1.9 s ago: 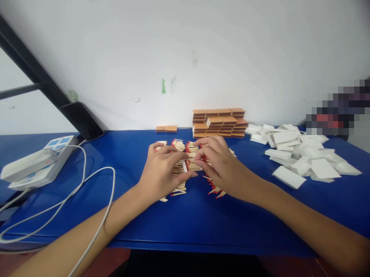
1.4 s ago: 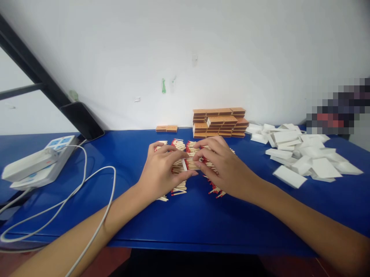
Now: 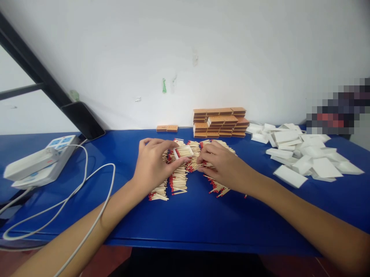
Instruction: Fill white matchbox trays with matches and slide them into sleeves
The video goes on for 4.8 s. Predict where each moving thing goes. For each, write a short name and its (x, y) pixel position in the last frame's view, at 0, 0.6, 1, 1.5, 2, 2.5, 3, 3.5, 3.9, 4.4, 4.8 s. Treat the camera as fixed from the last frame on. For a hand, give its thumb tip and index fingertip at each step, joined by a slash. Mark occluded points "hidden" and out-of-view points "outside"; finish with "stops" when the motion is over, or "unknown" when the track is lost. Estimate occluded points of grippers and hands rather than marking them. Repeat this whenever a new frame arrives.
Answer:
white matchbox tray with matches: (183, 152) (183, 154) (189, 161) (193, 164) (184, 154) (185, 154) (185, 155) (184, 155) (191, 162) stops
left hand: (188, 158)/(178, 148) (188, 161)/(179, 150) (195, 171)/(186, 156) (197, 175)/(190, 158) (190, 161)/(179, 151) (189, 161)/(180, 150) (188, 161)/(180, 150) (188, 161)/(179, 151) (196, 172)/(188, 156) (195, 172)/(188, 157) (197, 175)/(190, 159)
right hand: (200, 166)/(200, 167) (202, 162)/(204, 167) (199, 158)/(199, 161) (197, 166)/(196, 166) (201, 171)/(203, 173) (200, 168)/(201, 168) (201, 164)/(203, 167) (204, 158)/(202, 160) (199, 158)/(196, 160) (197, 163)/(193, 162) (198, 162)/(199, 166)

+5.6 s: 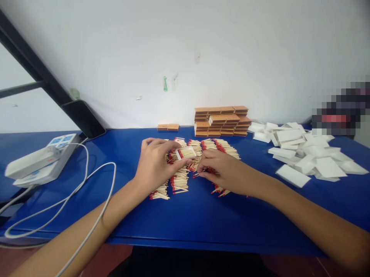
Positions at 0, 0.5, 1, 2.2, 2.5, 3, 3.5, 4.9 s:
white matchbox tray with matches: (186, 153) (186, 154) (194, 164) (187, 155) (186, 154) (186, 154) (190, 160) (187, 153)
red-tipped match: (199, 175) (198, 177) (197, 159) hidden hidden hidden hidden hidden
left hand: (192, 160)/(180, 150) (191, 161)/(180, 150) (200, 175)/(191, 157) (192, 163)/(182, 151) (191, 163)/(181, 151) (190, 161)/(181, 151) (195, 169)/(187, 155) (192, 161)/(181, 149)
right hand: (201, 173)/(200, 176) (199, 174)/(201, 178) (199, 159)/(201, 162) (203, 159)/(203, 163) (202, 166)/(201, 168) (203, 162)/(206, 168) (200, 161)/(201, 164) (202, 165)/(203, 168)

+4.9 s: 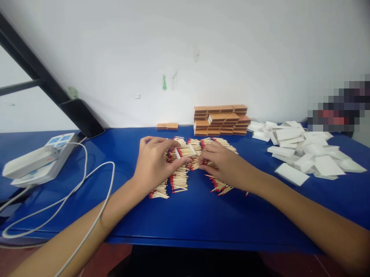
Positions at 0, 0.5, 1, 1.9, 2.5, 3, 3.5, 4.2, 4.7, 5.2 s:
white matchbox tray with matches: (186, 152) (185, 151) (185, 151) (185, 152) (193, 165) (194, 166) (195, 167) (194, 164) stops
left hand: (191, 159)/(180, 148) (190, 159)/(179, 148) (190, 157)/(180, 148) (191, 159)/(180, 148) (198, 176)/(191, 157) (201, 178)/(193, 161) (202, 179)/(194, 160) (200, 177)/(192, 158) stops
right hand: (201, 164)/(202, 167) (202, 162)/(203, 166) (207, 178)/(219, 178) (209, 172)/(216, 177) (196, 161)/(202, 166) (198, 165)/(202, 169) (199, 161)/(202, 162) (198, 161)/(201, 159) (200, 161)/(203, 163) (197, 162)/(204, 160)

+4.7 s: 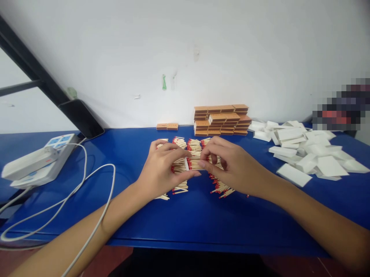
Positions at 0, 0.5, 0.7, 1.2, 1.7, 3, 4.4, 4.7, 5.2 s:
white matchbox tray with matches: (194, 164) (194, 164) (194, 163) (196, 156) (213, 143) (220, 125) (205, 143) (204, 147) (204, 148)
orange matchbox sleeve: (216, 118) (216, 118) (216, 118) (216, 118) (217, 117) (189, 130) (184, 143) (186, 146) (189, 149)
left hand: (200, 176)/(192, 157) (200, 177)/(191, 157) (201, 176)/(192, 157) (201, 171)/(191, 153) (210, 118)/(205, 114) (191, 140)/(188, 130) (187, 154)/(184, 139) (188, 157)/(186, 141) (191, 162)/(189, 142)
right hand: (200, 162)/(204, 164) (198, 163)/(205, 161) (196, 161)/(200, 155) (200, 164)/(193, 154) (217, 149)/(214, 142) (222, 132)/(222, 121) (206, 151)/(206, 138) (207, 155)/(202, 143) (205, 155)/(199, 142)

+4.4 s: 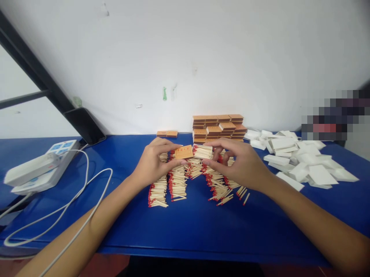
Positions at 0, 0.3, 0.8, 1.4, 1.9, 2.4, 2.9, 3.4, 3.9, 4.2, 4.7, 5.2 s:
orange matchbox sleeve: (184, 152) (185, 155) (188, 158) (189, 152) (181, 135) (206, 144) (186, 130) (181, 132) stops
left hand: (186, 163)/(184, 148) (187, 165)/(185, 149) (190, 170)/(189, 151) (193, 162)/(188, 145) (182, 140)/(179, 128) (205, 152)/(205, 132) (184, 137)/(186, 127) (181, 136)/(181, 130) (186, 137)/(187, 133) (186, 133)/(186, 130) (174, 145)/(172, 145) (171, 148)/(172, 148)
right hand: (204, 160)/(204, 147) (205, 164)/(200, 152) (203, 164)/(198, 151) (200, 170)/(198, 142) (204, 157)/(197, 144) (207, 146)/(203, 154) (212, 143)/(207, 137) (211, 146)/(207, 140) (210, 148)/(206, 146) (212, 148)/(207, 149) (270, 136)/(274, 139) (256, 144)/(257, 147)

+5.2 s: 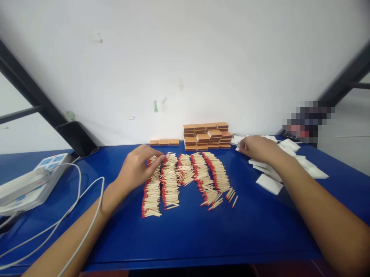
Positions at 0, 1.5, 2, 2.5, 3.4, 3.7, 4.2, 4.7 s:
white matchbox tray: (240, 147) (178, 160) (178, 162) (185, 168) (189, 172) stops
left hand: (163, 157)/(164, 157) (176, 168)/(176, 154) (177, 170)/(177, 156) (183, 177)/(185, 162) (189, 181)/(191, 163) (185, 176)/(185, 159) (184, 177)/(185, 160) (184, 178)/(186, 162)
right hand: (242, 149)/(244, 152) (205, 174)/(208, 177) (205, 173)/(211, 176) (202, 163)/(205, 166) (193, 172)/(195, 175) (202, 165)/(204, 170) (214, 190)/(215, 192) (209, 178)/(215, 183)

